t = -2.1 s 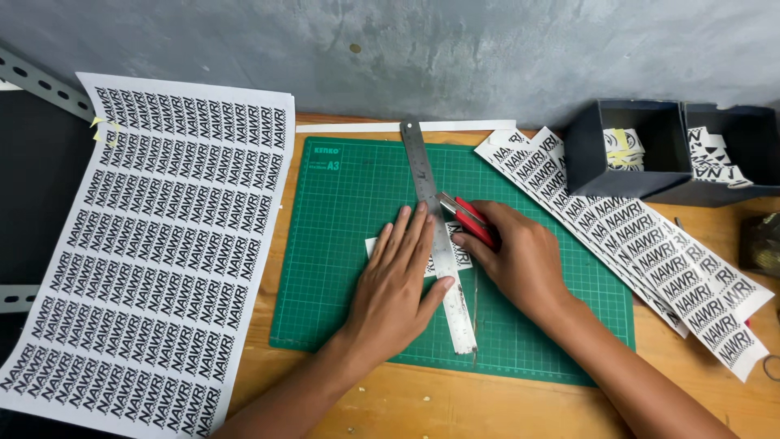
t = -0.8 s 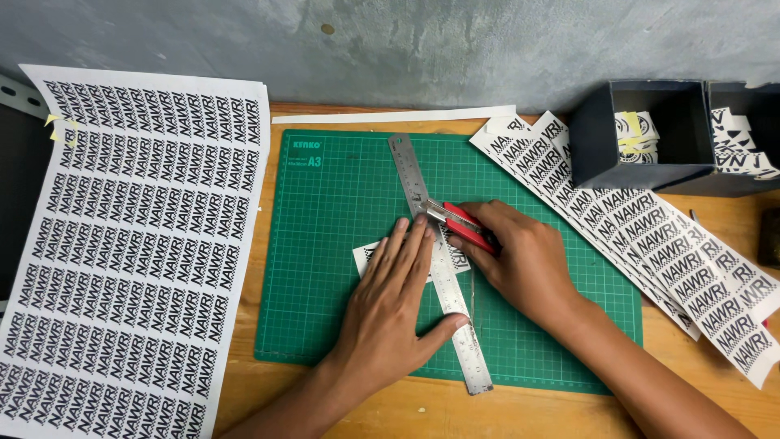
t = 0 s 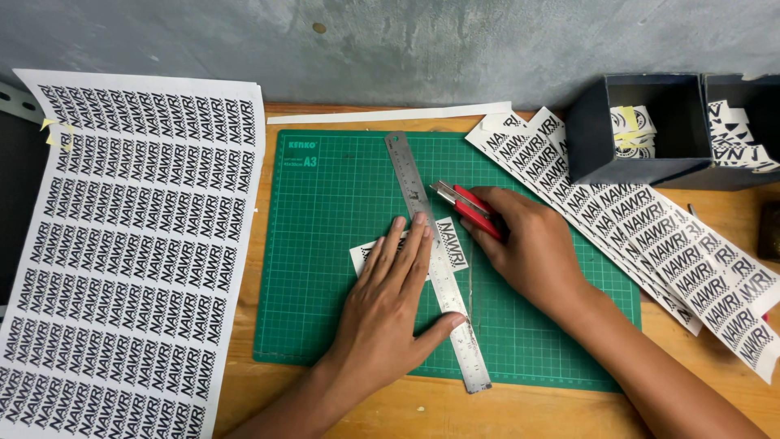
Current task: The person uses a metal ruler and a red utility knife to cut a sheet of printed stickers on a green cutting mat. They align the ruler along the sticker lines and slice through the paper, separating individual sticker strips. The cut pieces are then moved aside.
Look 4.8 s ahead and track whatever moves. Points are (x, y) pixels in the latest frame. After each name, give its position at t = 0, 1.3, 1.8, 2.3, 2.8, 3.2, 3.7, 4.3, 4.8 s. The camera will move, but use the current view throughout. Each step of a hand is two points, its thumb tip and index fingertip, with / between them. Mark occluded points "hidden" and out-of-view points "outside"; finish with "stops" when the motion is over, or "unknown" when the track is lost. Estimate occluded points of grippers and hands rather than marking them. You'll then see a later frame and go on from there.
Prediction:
left hand: (466, 315)/(434, 230) (468, 316)/(433, 232) (468, 316)/(433, 231) (469, 317)/(434, 235) (463, 312)/(434, 248) stops

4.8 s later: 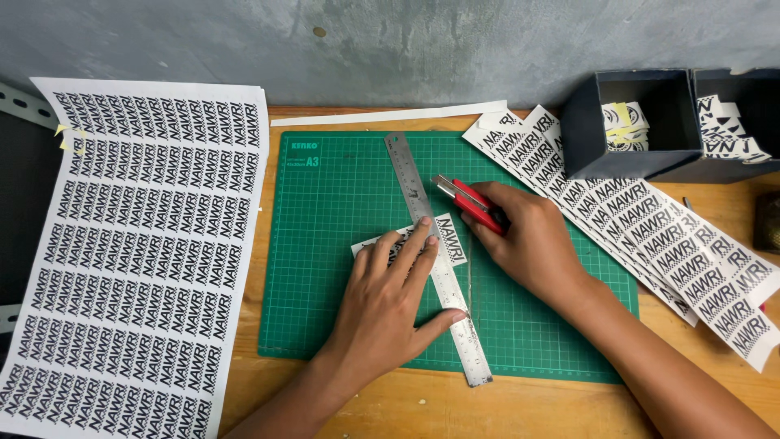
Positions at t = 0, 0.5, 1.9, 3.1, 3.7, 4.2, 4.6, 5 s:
red utility knife: (474, 205) (473, 206) (458, 247) (481, 306) (502, 212) (511, 213) stops
right hand: (471, 218)/(467, 196) (474, 217)/(466, 196) (471, 275)/(456, 226) (498, 342)/(476, 272) (508, 239)/(506, 190) (461, 245)/(426, 200) (462, 239)/(428, 195) (461, 234)/(428, 189)

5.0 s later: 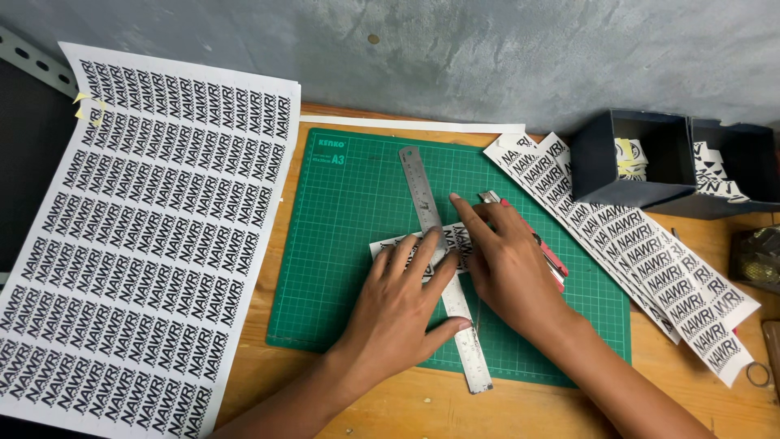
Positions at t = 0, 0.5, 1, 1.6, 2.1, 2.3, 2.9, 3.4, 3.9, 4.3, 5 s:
red utility knife: (526, 230) (526, 230) (526, 230) (526, 230) (526, 230) (526, 230) (526, 230) (522, 230) (509, 222) (509, 223) (508, 229)
single NAWRI sticker: (466, 244) (466, 245) (467, 241) (536, 249) (688, 215) outside (754, 171) hidden hidden hidden hidden
left hand: (470, 320)/(454, 257) (471, 322)/(455, 252) (472, 323)/(452, 247) (525, 376)/(531, 281) (637, 356)/(653, 238) (699, 299)/(749, 198) (714, 302)/(758, 195) (462, 309)/(455, 241) (464, 306)/(440, 240) (465, 317)/(440, 244) (473, 319)/(440, 240)
right hand: (478, 243)/(453, 197) (462, 248)/(463, 187) (475, 250)/(480, 202) (534, 298)/(534, 260) (635, 288)/(655, 236) (710, 253)/(742, 199) (754, 241)/outside (526, 274)/(541, 232) (517, 261)/(521, 231) (511, 256)/(509, 213) (507, 255)/(504, 211)

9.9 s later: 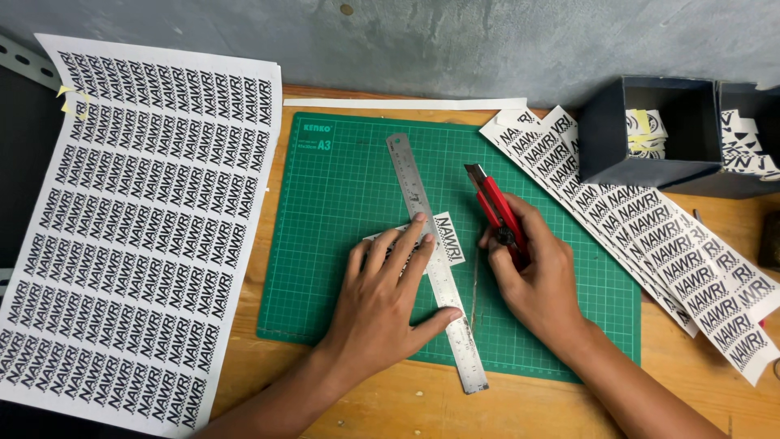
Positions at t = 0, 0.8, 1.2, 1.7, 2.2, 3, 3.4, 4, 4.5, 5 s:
red utility knife: (498, 215) (498, 215) (499, 214) (498, 215) (499, 213) (460, 247) (456, 248) (471, 289) (517, 266) (510, 223)
left hand: (463, 311)/(432, 238) (462, 310)/(433, 238) (463, 311)/(432, 237) (461, 309)/(437, 254) (452, 305)/(437, 257) (453, 310)/(434, 256) (452, 310)/(435, 257) (451, 310)/(435, 260) (453, 310)/(434, 257) (452, 315)/(425, 263)
right hand: (497, 245)/(493, 197) (498, 245)/(493, 196) (499, 245)/(492, 196) (497, 243)/(494, 196) (498, 244)/(493, 195) (462, 275)/(455, 216) (462, 276)/(450, 216) (475, 319)/(462, 259) (519, 297)/(508, 237) (510, 240)/(512, 196)

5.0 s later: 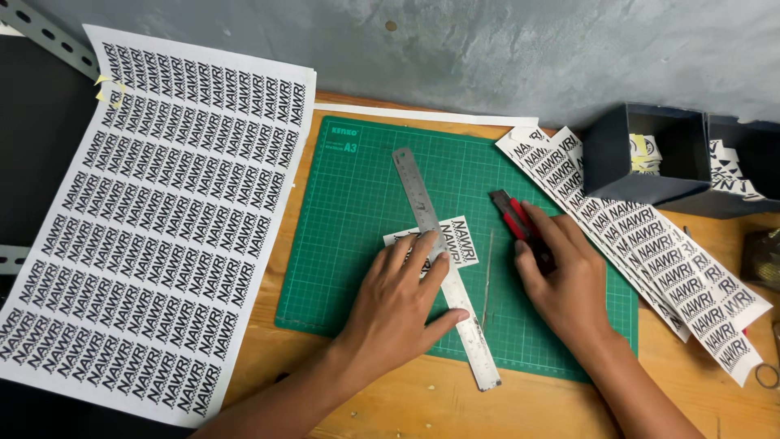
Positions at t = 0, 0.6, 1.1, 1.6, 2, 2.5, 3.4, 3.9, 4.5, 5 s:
red utility knife: (523, 229) (507, 254) (508, 253) (532, 232) (524, 236) (600, 231) (765, 224) (619, 233) (504, 237) (500, 237)
single NAWRI sticker: (464, 240) (464, 240) (465, 239) (486, 216) (478, 212) (559, 182) (762, 164) hidden hidden hidden
left hand: (467, 312)/(444, 261) (467, 314)/(445, 258) (467, 312)/(459, 244) (466, 312)/(453, 244) (479, 317)/(475, 232) (543, 306)/(572, 220) (706, 245)/(772, 163) (562, 275)/(584, 176) (452, 304)/(434, 244) (464, 309)/(440, 232)
right hand: (522, 244)/(526, 205) (519, 268)/(502, 233) (516, 283)/(474, 242) (530, 257)/(501, 217) (526, 265)/(493, 218) (590, 265)/(574, 193) (764, 244)/outside (600, 245)/(638, 196) (496, 252)/(507, 222) (488, 249)/(497, 219)

